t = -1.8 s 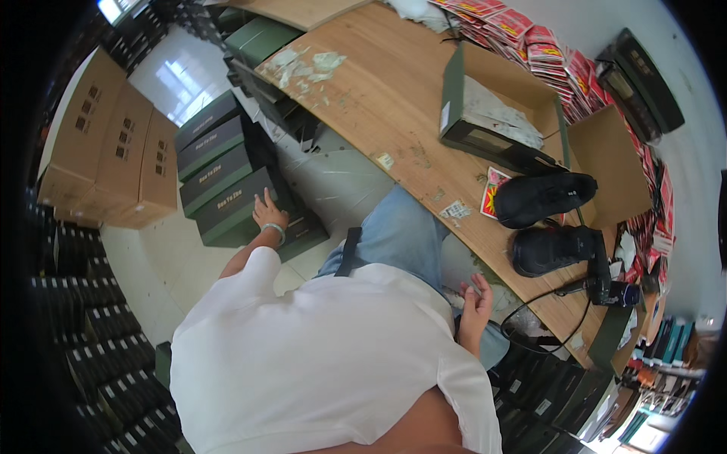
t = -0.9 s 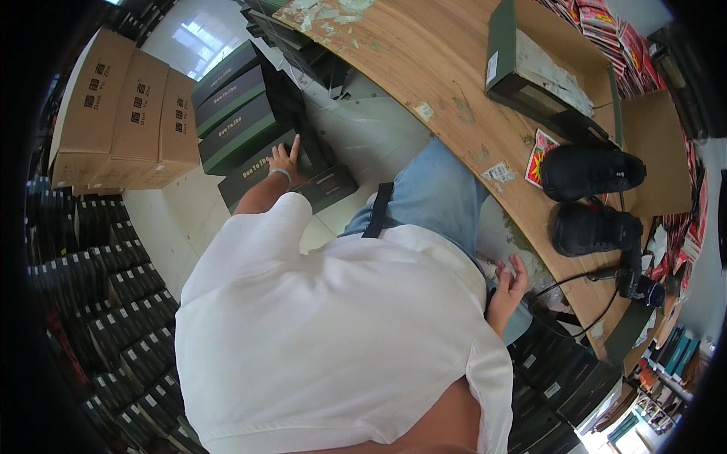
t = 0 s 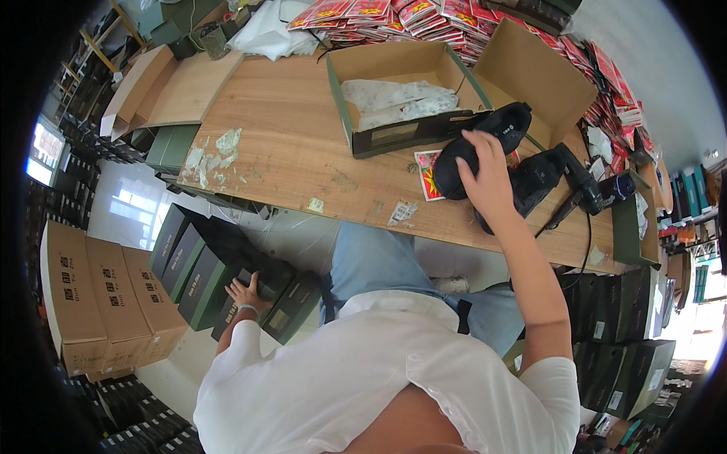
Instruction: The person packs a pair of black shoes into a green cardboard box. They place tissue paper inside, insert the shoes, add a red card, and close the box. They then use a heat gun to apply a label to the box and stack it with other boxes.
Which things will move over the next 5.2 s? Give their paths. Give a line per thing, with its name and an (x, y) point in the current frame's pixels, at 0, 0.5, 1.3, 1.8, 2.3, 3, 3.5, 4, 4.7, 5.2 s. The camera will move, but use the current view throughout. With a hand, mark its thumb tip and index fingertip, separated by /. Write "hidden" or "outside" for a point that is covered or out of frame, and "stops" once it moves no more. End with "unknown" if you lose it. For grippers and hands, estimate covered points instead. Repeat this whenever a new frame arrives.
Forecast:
green and black hinged shoe box: (245, 302) (282, 298) (301, 208) (543, 52) (399, 155) (389, 166) (402, 160) (410, 139) (405, 153) (404, 149)
lidless dark green shoe box: (403, 98) (351, 96) (250, 97) stops
patterned white tissue paper: (400, 102) (400, 102) (400, 102) (400, 102) (400, 102) (400, 102) (400, 102) (400, 102) (400, 102) (267, 110)
red insole packet: (432, 175) (432, 175) (462, 206) (489, 226) (492, 240) stops
left hand: (273, 306)/(256, 273) (276, 319)/(245, 273) (265, 316)/(207, 188) (480, 89)/(550, 20) (451, 238)/(470, 213) (291, 172)/(306, 171) (285, 169)/(289, 156) (317, 191)/(313, 156) (252, 79)/(246, 74) (272, 109)/(271, 104)
right hand: (461, 162)/(467, 133) (365, 135)/(373, 130) (451, 189)/(455, 184) (480, 188)/(477, 189) (485, 188)/(475, 182) (484, 216)/(466, 213) (521, 211)/(500, 208) (460, 64)/(478, 55) (423, 113)/(423, 97) (427, 116)/(428, 100)

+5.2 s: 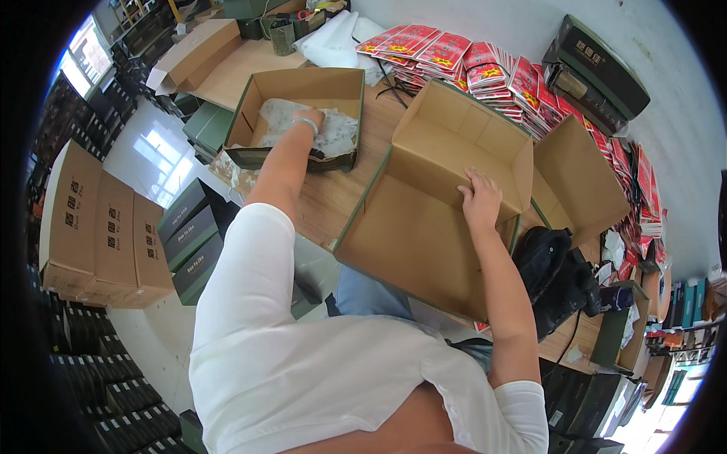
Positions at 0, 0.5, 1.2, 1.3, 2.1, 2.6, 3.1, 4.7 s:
patterned white tissue paper: (312, 127) (310, 105) (500, 82) (523, 102) (488, 184) (478, 153) (466, 207) (451, 200)
small red and white card: hidden hidden (354, 85) (374, 113) hidden hidden hidden hidden
left hand: (317, 127)/(317, 121) (298, 48)/(298, 47) unknown
right hand: (462, 188)/(468, 173) (455, 185)/(463, 167) (438, 113)/(496, 108) (457, 91)/(511, 103) (477, 219)/(462, 209) (417, 215)/(424, 174) (405, 216)/(407, 187) (450, 261)/(472, 235)

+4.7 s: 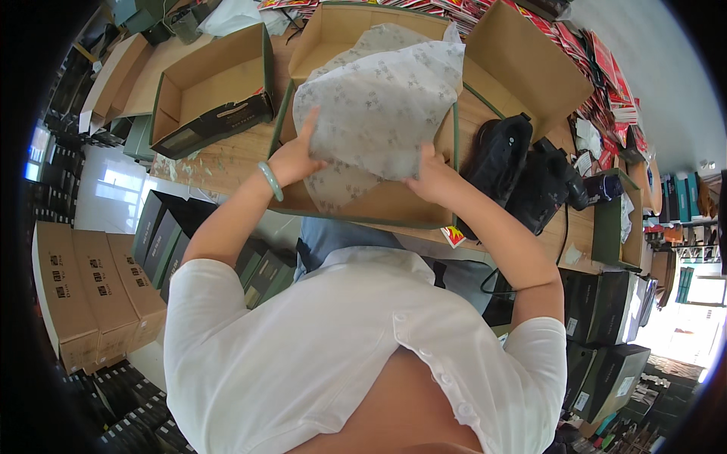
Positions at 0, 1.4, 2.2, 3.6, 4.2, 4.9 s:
patterned white tissue paper: (378, 111) (374, 136) (375, 120) (371, 152) (370, 138) (368, 146)
left hand: (322, 154)/(315, 107) (293, 122)/(305, 111) (324, 167)/(357, 131) (332, 214)/(339, 176) (344, 183)/(338, 149) (341, 162)/(331, 132)
right hand: (403, 178)/(422, 147) (437, 150)/(462, 108) (405, 176)/(392, 124) (388, 206)/(397, 182) (382, 189)/(390, 153) (379, 174)/(395, 150)

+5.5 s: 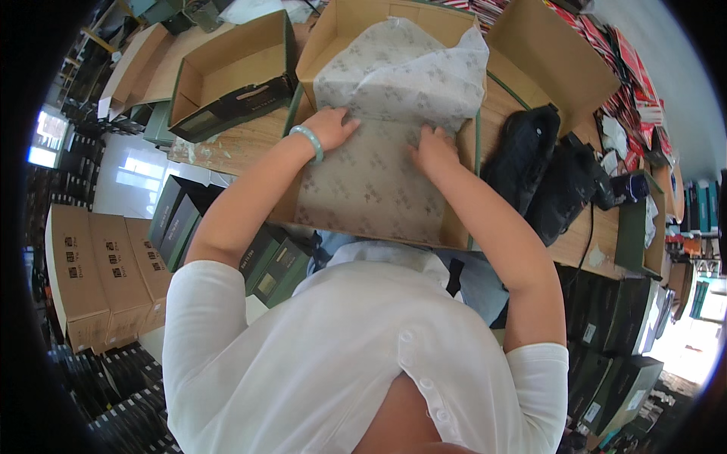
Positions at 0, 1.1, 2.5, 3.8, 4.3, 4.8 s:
patterned white tissue paper: (386, 127) (403, 110) stops
small red and white card: hidden (289, 88) (379, 204) hidden hidden hidden
black sneaker: (520, 159) (520, 159) (512, 161) (374, 177) (375, 215) (393, 210)
left hand: (355, 124)/(342, 112) (275, 102)/(268, 91) (329, 202)/(330, 207) (298, 216)/(294, 188) (319, 200)/(329, 180) (332, 188)/(341, 187)
right hand: (410, 149)/(425, 132) (410, 149)/(413, 147) (520, 151)/(548, 155) (384, 147)/(385, 151) (382, 187)/(377, 172) (522, 140)/(545, 128)

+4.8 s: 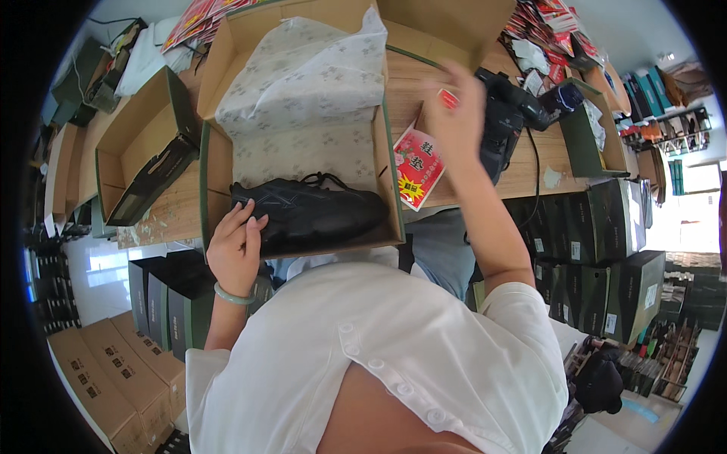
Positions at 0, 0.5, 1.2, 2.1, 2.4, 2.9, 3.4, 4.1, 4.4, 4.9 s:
black sneaker: (498, 131) (485, 139) (489, 126) (478, 124) (486, 126) (482, 144) (479, 148) (478, 146) (488, 139) (430, 105)
small brown paper packet: (440, 122) (440, 122) (440, 122) (429, 123) (434, 97) (456, 98) (458, 106) (476, 105) (485, 105) (414, 58)
left hand: (253, 221)/(262, 216) (251, 217)/(259, 216) (334, 165)/(338, 153) (418, 131)/(418, 112) (418, 102)/(416, 98) (437, 88)/(443, 87) (446, 118)/(462, 115) (457, 111)/(462, 102) (469, 106)/(470, 95) (291, 99)/(258, 4)
right hand: (419, 97)/(439, 75) (476, 164)/(496, 168) (486, 167)/(516, 159) (466, 169)/(512, 166) (481, 169)/(509, 172) (491, 191)/(519, 177) (485, 198)/(512, 178) (488, 194)/(513, 177) (505, 187)/(515, 174) (553, 161)/(530, 129)

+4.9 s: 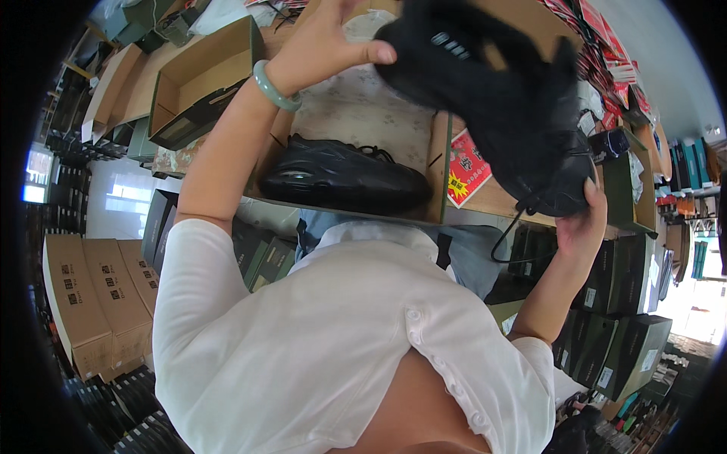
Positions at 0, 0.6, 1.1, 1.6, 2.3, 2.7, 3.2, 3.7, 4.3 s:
black sneaker: (500, 96) (450, 57) (451, 43) (346, 111) (355, 104) (353, 109) (355, 114) (366, 110) (366, 110)
small brown paper packet: (494, 56) (408, 87) hidden hidden hidden hidden hidden hidden hidden
red insole packet: (468, 168) (468, 168) (468, 168) (468, 168) (468, 168) (468, 168) (468, 168) (482, 155) (500, 63)
left hand: (385, 58)/outside (421, 171)/(378, 84) (404, 168)/(379, 88) (350, 184)/(345, 178) (356, 167)/(362, 150) (353, 165)/(339, 169) (365, 166)/(353, 165) (286, 165)/(293, 156) (283, 152)/(258, 119)
right hand: (594, 180)/(578, 150) (460, 106)/(492, 64) (429, 87)/(486, 45) (393, 112)/(343, 77) (381, 99)/(338, 83) (374, 114)/(333, 91) (374, 123)/(336, 105) (499, 139)/(516, 139) (497, 90)/(503, 82)

